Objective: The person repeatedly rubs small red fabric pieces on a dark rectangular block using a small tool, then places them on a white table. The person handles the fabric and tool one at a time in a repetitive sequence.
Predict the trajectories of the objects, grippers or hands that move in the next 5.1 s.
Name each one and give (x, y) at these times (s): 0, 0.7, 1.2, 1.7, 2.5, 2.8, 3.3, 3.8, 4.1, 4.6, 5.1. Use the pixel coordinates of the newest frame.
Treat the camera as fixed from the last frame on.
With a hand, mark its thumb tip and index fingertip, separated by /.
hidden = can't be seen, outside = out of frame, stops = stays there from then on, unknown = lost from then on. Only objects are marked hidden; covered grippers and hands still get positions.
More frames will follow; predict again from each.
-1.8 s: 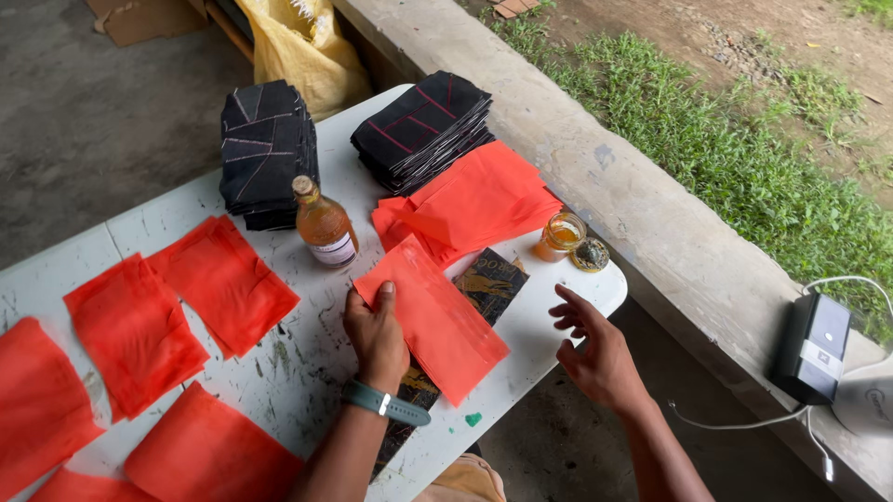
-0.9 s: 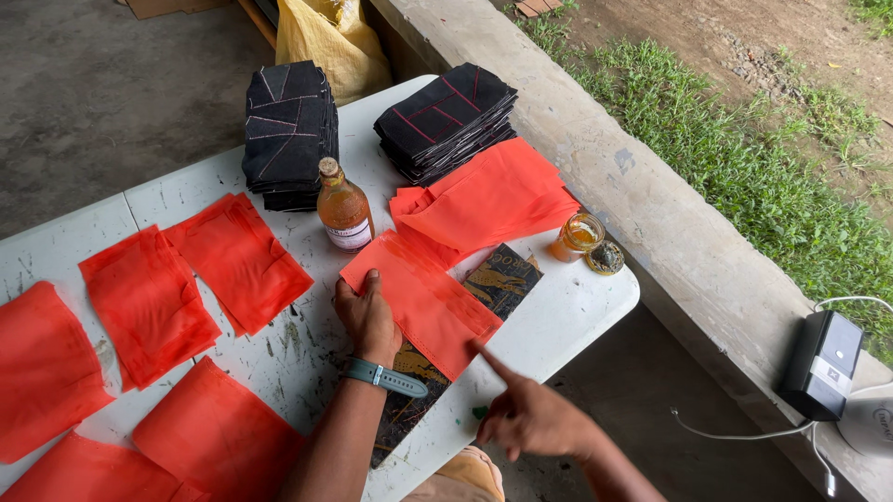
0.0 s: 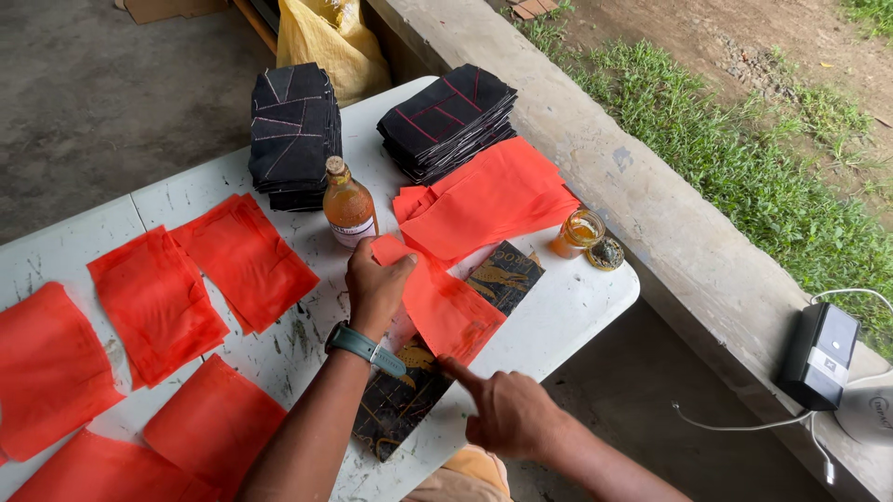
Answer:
red fabric piece: (441, 301) (443, 304) (446, 295) (437, 297) (491, 251) (468, 293) (431, 333) (436, 332) (433, 343) (437, 338) (450, 332)
left hand: (414, 253)/(386, 238) (411, 254)/(394, 216) (407, 275)/(409, 229) (423, 294)/(410, 239) (472, 256)/(444, 220) (441, 326)/(437, 314) (420, 385)/(397, 357) (403, 384)/(376, 341) (393, 367)/(356, 329) (396, 364)/(364, 325) (414, 358)/(378, 316)
right hand: (486, 419)/(452, 354) (521, 397)/(502, 330) (528, 352)/(518, 319) (546, 325)/(530, 258) (608, 254)/(584, 229) (630, 271)/(602, 238) (536, 386)/(508, 310) (475, 461)/(432, 377) (483, 408)/(467, 332) (545, 310)/(541, 278) (588, 251)/(586, 236)

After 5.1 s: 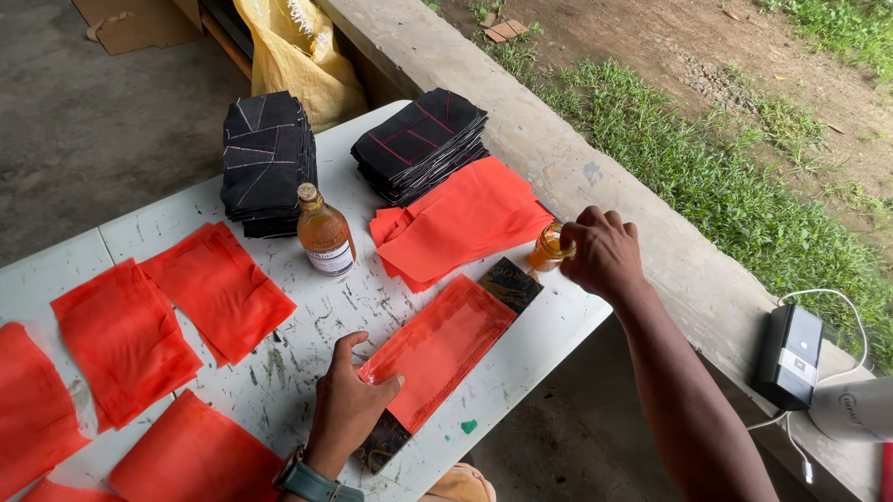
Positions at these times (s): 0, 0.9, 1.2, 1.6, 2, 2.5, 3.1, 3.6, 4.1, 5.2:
red fabric piece: (437, 349) (443, 343) (448, 334) (435, 348) (450, 345) (455, 348) (523, 340) (427, 327) (408, 319) (408, 331)
left hand: (401, 377)/(363, 335) (399, 362)/(368, 320) (405, 353)/(375, 313) (415, 353)/(393, 297) (457, 307)/(446, 256) (451, 329)/(440, 287) (494, 340)/(445, 273) (386, 290)/(348, 281) (372, 294)/(333, 287) (381, 293)/(343, 281)
right hand: (571, 263)/(568, 248) (476, 437)/(471, 346) (460, 464)/(434, 375) (490, 420)/(463, 355) (538, 369)/(509, 320) (538, 333)/(524, 266) (583, 271)/(565, 235) (598, 266)/(570, 240) (520, 430)/(486, 352) (474, 427)/(443, 363)

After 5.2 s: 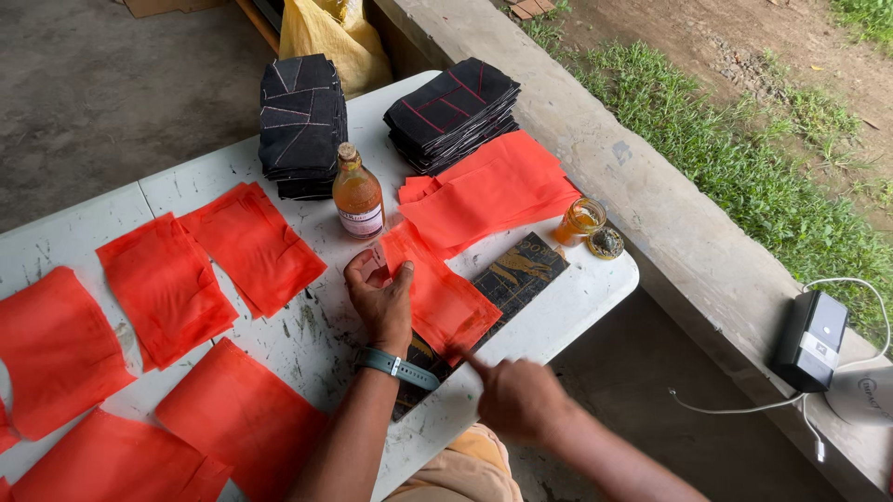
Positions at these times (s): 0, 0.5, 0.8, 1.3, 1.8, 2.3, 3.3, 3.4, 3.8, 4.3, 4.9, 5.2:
red fabric piece: (437, 296) (451, 305) (485, 299) (471, 334) (197, 387) (88, 341) (9, 332) (9, 332) (9, 332) (9, 332) (49, 338) (58, 313)
red fabric piece: (117, 462) (117, 462) (117, 462) (117, 462) (117, 462) (117, 462) (117, 462) (117, 462) (137, 443) (158, 446) (131, 499) (75, 483)
left hand: (409, 262)/(371, 249) (426, 270)/(398, 250) (470, 300)/(438, 268) (476, 335)/(438, 271) (212, 368)/(133, 338) (79, 320)/(20, 313) (89, 386)/(46, 384) (85, 425)/(39, 426) (246, 445)/(228, 419) (267, 449)/(254, 415) (264, 460)/(248, 442) (102, 378)/(102, 363)
right hand: (496, 392)/(467, 332) (526, 335)/(512, 283) (552, 323)/(539, 258) (548, 295)/(590, 242) (355, 245)/(285, 213) (123, 221)/(117, 209) (210, 477)/(125, 437) (216, 487)/(124, 451) (194, 486)/(98, 465) (113, 346)/(84, 298) (100, 310)/(102, 299) (130, 287)/(144, 284)

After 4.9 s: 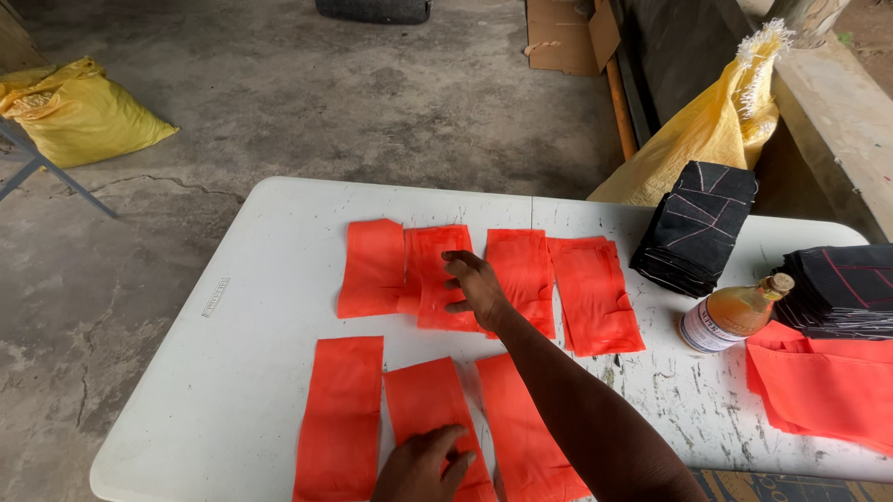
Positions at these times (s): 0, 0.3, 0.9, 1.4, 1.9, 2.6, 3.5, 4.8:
red fabric piece: (829, 393) (829, 393) (829, 393) (829, 393) (752, 463) (695, 497) (731, 484) (716, 485)
red fabric piece: (434, 425) (452, 397) stops
left hand: (471, 457)/(464, 431) (427, 312)/(433, 303) (462, 294)/(451, 287) (683, 481)/(658, 428) (790, 471)/(811, 406) outside/(739, 498) outside/(719, 475) (688, 498)/(684, 449)
right hand: (450, 266)/(444, 256) (468, 261)/(465, 260) (623, 400)/(670, 355) (771, 449)/(822, 409) outside outside outside outside

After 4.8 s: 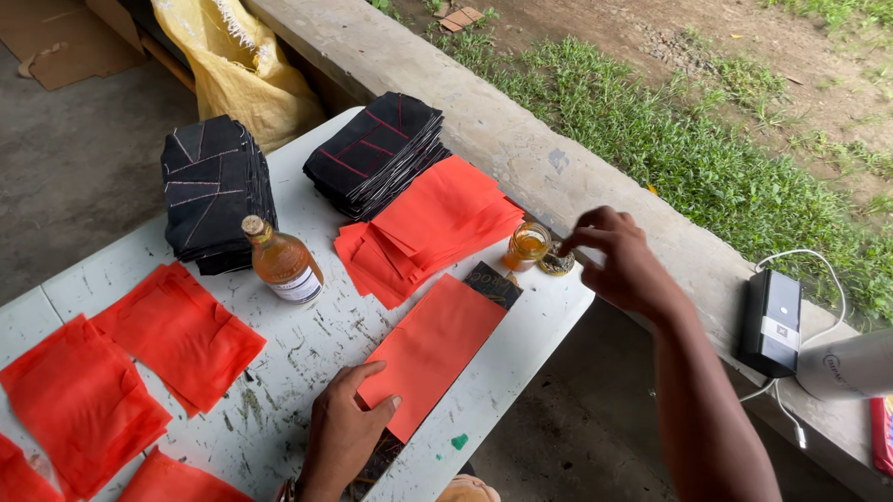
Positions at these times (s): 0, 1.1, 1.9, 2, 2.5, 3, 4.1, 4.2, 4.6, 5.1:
red fabric piece: (430, 353) (433, 340) (429, 343) (430, 346) (431, 350) (427, 348) (438, 337) (441, 337) (430, 354) (442, 337)
left hand: (395, 399)/(379, 363) (389, 390)/(374, 351) (387, 395)/(372, 354) (386, 395)/(370, 355) (391, 396)/(375, 357) (381, 393)/(371, 361) (386, 377)/(378, 340) (390, 373)/(378, 333) (424, 349)/(410, 296) (464, 293)/(453, 253)
right hand: (590, 269)/(553, 248) (461, 485)/(416, 409) (486, 404)/(455, 357) (479, 385)/(467, 347) (543, 260)/(539, 245) (500, 376)/(488, 305) (457, 477)/(409, 388) (443, 496)/(397, 413) (521, 365)/(490, 307) (523, 350)/(506, 311)

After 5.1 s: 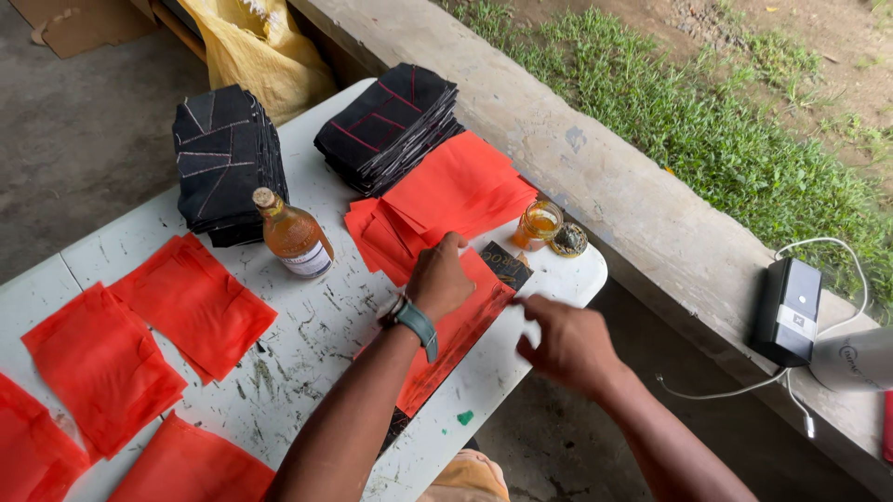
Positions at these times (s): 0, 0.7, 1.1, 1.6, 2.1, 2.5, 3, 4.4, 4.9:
red fabric piece: (449, 323) (459, 340) (491, 371) (440, 312) (421, 292) (418, 290) (419, 294) (419, 295) (434, 324)
left hand: (472, 280)/(462, 240) (470, 345)/(462, 331) (488, 362)/(471, 347) (401, 283)/(395, 275) (377, 265)/(371, 258) (379, 260)/(373, 254) (384, 253)/(367, 241) (374, 271)/(364, 243) (383, 311)/(395, 300)
right hand: (531, 338)/(514, 298) (522, 315)/(494, 250) (571, 272)/(559, 227) (569, 244)/(536, 231) (583, 297)/(554, 245) (531, 378)/(495, 307) (501, 400)/(471, 329) (506, 387)/(482, 343) (532, 320)/(519, 257)

